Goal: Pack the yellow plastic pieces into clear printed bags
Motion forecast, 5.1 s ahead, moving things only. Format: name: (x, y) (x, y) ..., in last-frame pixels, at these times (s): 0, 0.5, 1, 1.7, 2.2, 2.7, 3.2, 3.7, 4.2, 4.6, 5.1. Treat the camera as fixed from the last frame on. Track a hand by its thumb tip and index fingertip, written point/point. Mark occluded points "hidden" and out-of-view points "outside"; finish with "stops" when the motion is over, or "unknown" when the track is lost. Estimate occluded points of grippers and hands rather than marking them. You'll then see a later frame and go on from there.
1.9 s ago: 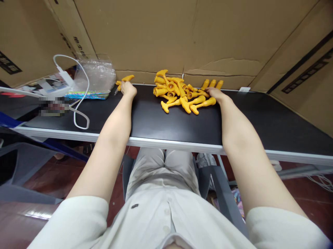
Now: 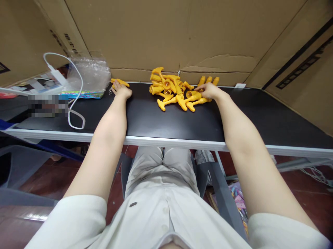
yellow T-handle corkscrew: hidden (210, 76) (170, 76) (165, 75) (163, 77) (165, 79) (164, 79) (164, 80) (167, 83) (159, 72) (140, 73)
yellow plastic corkscrew sleeve: (200, 90) (202, 67) (190, 64) (179, 84) (178, 79) (179, 80) (179, 80) (180, 80) (185, 78) (206, 72) (211, 87)
left hand: (132, 89)/(126, 90) (148, 71)/(144, 66) (176, 80)/(175, 71) (165, 84)/(169, 75) (165, 83)/(169, 72) (165, 84)/(170, 75) (164, 84)/(169, 77) (166, 86)/(168, 80) (166, 88)/(167, 82) (155, 81)/(157, 77) (142, 81)/(145, 76)
right hand: (197, 95)/(194, 92) (206, 77)/(204, 70) (174, 71)/(182, 67) (169, 87)/(175, 86) (177, 79)/(176, 76) (177, 80)/(176, 75) (176, 82)/(175, 79) (178, 79)/(176, 77) (183, 74)/(179, 75) (202, 74)/(203, 70) (208, 85)/(210, 82)

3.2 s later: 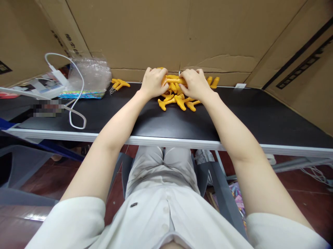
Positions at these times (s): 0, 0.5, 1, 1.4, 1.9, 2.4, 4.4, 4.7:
yellow T-handle corkscrew: (164, 79) (165, 80) (168, 83) (160, 73) (141, 73) (137, 74) (125, 82) (125, 82)
yellow plastic corkscrew sleeve: (179, 80) (180, 80) (185, 78) (207, 72) (211, 87) (206, 87) (196, 82) (196, 82)
left hand: (165, 85)/(169, 77) (166, 86)/(169, 80) (166, 88)/(167, 82) (155, 81)/(157, 77) (143, 81)/(145, 76) (141, 82)/(142, 77) (136, 80)/(128, 88) (137, 85)/(132, 90)
right hand: (176, 82)/(176, 79) (179, 79)/(176, 77) (183, 74)/(179, 76) (202, 74)/(203, 70) (208, 85)/(211, 82) (204, 89)/(203, 89) (206, 87)/(201, 93) (199, 85)/(200, 86)

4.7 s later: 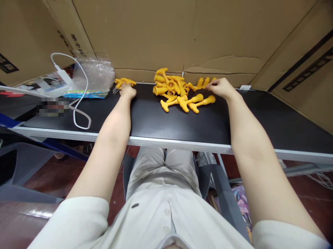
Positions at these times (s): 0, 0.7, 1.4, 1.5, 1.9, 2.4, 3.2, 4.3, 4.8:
yellow T-handle corkscrew: (184, 104) (181, 90) (171, 76) (170, 76) (172, 82) (166, 79) (130, 79) stops
yellow plastic corkscrew sleeve: (197, 98) (196, 88) (185, 81) (184, 80) (192, 77) (189, 75) (191, 79) (196, 77) (234, 75)
left hand: (140, 85)/(135, 90) (152, 67)/(150, 58) (169, 84)/(175, 74) (170, 84)/(175, 75) (173, 84)/(172, 82) (166, 83)/(170, 81) (142, 78)/(136, 80) (136, 88)/(132, 83) (142, 90)/(131, 82)
right hand: (203, 86)/(204, 88) (187, 95)/(190, 90) (179, 84)/(182, 83) (179, 82)/(182, 82) (185, 76)/(184, 73) (182, 76)/(180, 72) (186, 81)/(184, 76) (191, 78)/(190, 75) (229, 76)/(231, 76)

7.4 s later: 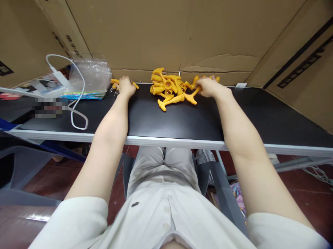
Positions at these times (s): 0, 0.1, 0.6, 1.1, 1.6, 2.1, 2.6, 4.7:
yellow T-handle corkscrew: (191, 98) (188, 88) (169, 72) (167, 77) (166, 80) (161, 74) (131, 65) (129, 83)
yellow plastic corkscrew sleeve: (200, 89) (199, 83) (182, 76) (181, 77) (180, 80) (182, 82) (192, 79) (199, 84)
left hand: (138, 82)/(133, 81) (142, 74)/(135, 72) (170, 82)/(172, 70) (166, 84)/(170, 73) (165, 86)/(168, 79) (160, 83)/(164, 77) (135, 72)/(137, 69) (139, 95)/(138, 87)
right hand: (191, 91)/(192, 88) (192, 87)/(191, 84) (181, 78)/(177, 76) (179, 76)/(175, 74) (181, 81)/(178, 78) (179, 84)/(178, 80) (185, 79)/(186, 77) unknown

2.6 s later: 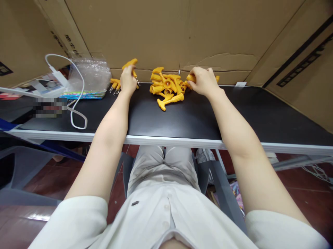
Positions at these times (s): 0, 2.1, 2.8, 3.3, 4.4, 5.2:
yellow T-handle corkscrew: (130, 65) (128, 82) stops
yellow plastic corkscrew sleeve: (191, 78) (198, 83) (198, 83) (198, 83) (198, 83) hidden
yellow T-handle corkscrew: hidden hidden hidden (154, 82) (159, 78) (165, 67)
yellow plastic corkscrew sleeve: hidden hidden hidden hidden (164, 57) (177, 76)
left hand: (134, 72)/(136, 68) (139, 95)/(137, 86) (139, 85)/(140, 80) (157, 83)/(157, 79) (166, 77)/(168, 77) (166, 80)/(174, 65)

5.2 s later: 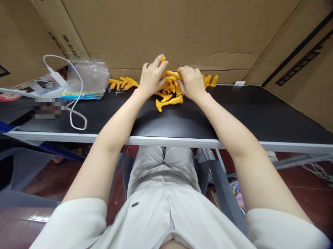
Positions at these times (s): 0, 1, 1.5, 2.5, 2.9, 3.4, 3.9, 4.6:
yellow T-handle corkscrew: (163, 67) (163, 77) (162, 77) (161, 76) (160, 74) (145, 67) (116, 73) (119, 81)
yellow plastic corkscrew sleeve: (176, 75) (175, 79) (174, 80) (173, 79) (174, 78) (186, 75) (190, 75) (217, 81)
left hand: (165, 80)/(173, 65) (162, 84)/(165, 76) (160, 83)/(164, 76) (160, 83)/(163, 75) (160, 82)/(164, 74) (149, 73)/(150, 68) (132, 85)/(125, 72) (136, 82)/(130, 84)
right hand: (175, 78)/(174, 74) (175, 83)/(174, 79) (175, 83)/(173, 79) (176, 82)/(174, 78) (174, 79)/(174, 76) (185, 74)/(183, 72) (188, 74)/(187, 71) (213, 81)/(214, 80)

